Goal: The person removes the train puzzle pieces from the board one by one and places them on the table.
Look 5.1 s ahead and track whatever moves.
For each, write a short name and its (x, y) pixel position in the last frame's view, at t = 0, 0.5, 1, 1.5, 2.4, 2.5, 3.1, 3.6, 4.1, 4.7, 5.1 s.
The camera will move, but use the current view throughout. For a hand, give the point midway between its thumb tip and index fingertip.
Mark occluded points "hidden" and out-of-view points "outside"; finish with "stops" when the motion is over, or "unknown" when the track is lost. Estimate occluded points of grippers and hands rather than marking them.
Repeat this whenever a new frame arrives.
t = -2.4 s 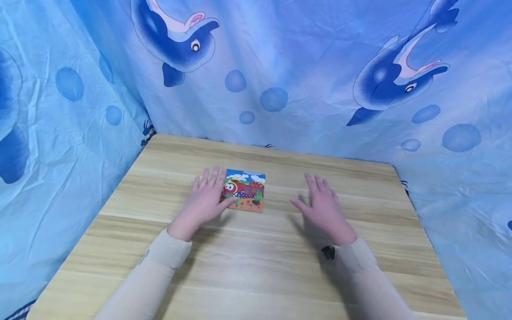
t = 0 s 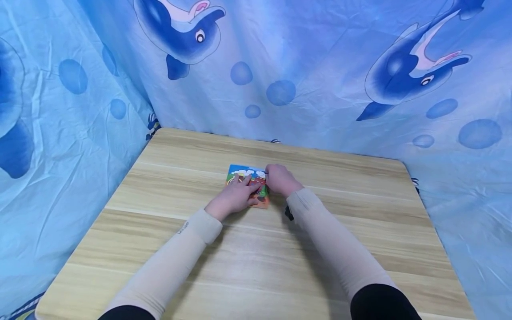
puzzle corner piece with cloud and red train car: (261, 176) (261, 176) (261, 175) (261, 176) (259, 174) (259, 174) (287, 174) (316, 178) (331, 184) stops
right hand: (262, 176) (261, 175) (263, 179) (262, 177) (258, 172) (258, 170) (284, 170) (315, 176) (330, 182) stops

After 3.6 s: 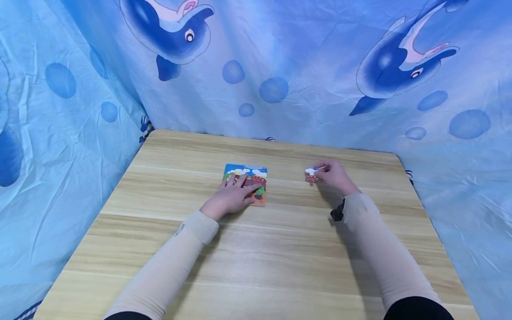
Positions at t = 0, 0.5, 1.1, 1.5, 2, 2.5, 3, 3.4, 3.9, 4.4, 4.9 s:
puzzle corner piece with cloud and red train car: (311, 174) (326, 180) stops
right hand: (311, 172) (326, 177) (323, 181) (323, 180) (314, 172) (283, 172) (261, 173) (249, 176) stops

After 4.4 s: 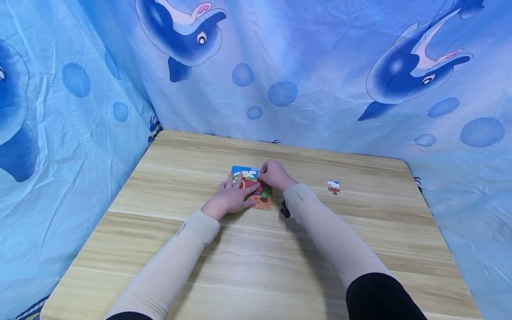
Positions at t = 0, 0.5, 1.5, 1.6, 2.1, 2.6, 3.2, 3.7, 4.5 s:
puzzle edge piece with sky and clouds: (252, 174) (252, 175) (271, 167) (280, 169) (311, 179) stops
right hand: (254, 178) (254, 179) (272, 170) (280, 169) (311, 177) (311, 181) (310, 183) (306, 172) (278, 172)

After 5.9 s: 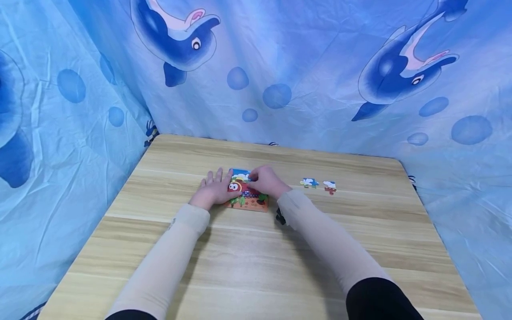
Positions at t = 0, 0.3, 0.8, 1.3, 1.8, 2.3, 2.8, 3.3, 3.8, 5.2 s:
puzzle corner piece with sky and green hill: (238, 175) (238, 175) (238, 175) (236, 175) (239, 174) (267, 172) (287, 177) stops
right hand: (241, 181) (236, 183) (234, 183) (234, 180) (241, 171) (264, 169) (285, 174) (283, 179) (283, 180) (257, 189)

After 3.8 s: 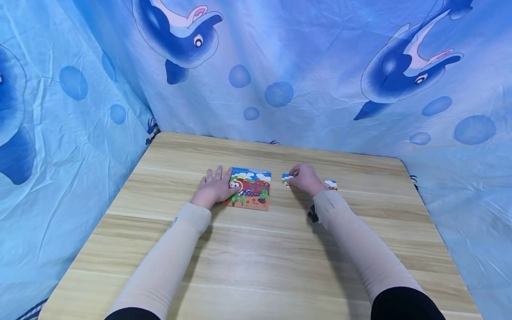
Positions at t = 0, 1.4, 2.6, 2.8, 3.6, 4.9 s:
puzzle piece with red train and green cactus: (261, 191) (261, 191) (261, 190) (261, 189) (279, 187) (330, 199)
right hand: (284, 178) (258, 187) (259, 186) (260, 186) (279, 182) (332, 196)

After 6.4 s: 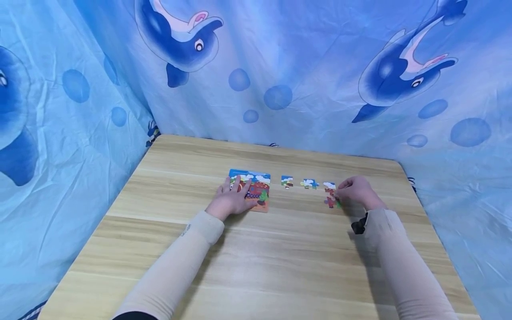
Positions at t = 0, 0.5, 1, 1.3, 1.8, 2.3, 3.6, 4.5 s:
right hand: (334, 193) (310, 180) (288, 179) (278, 181) (262, 185) (247, 190) (247, 189) (248, 185)

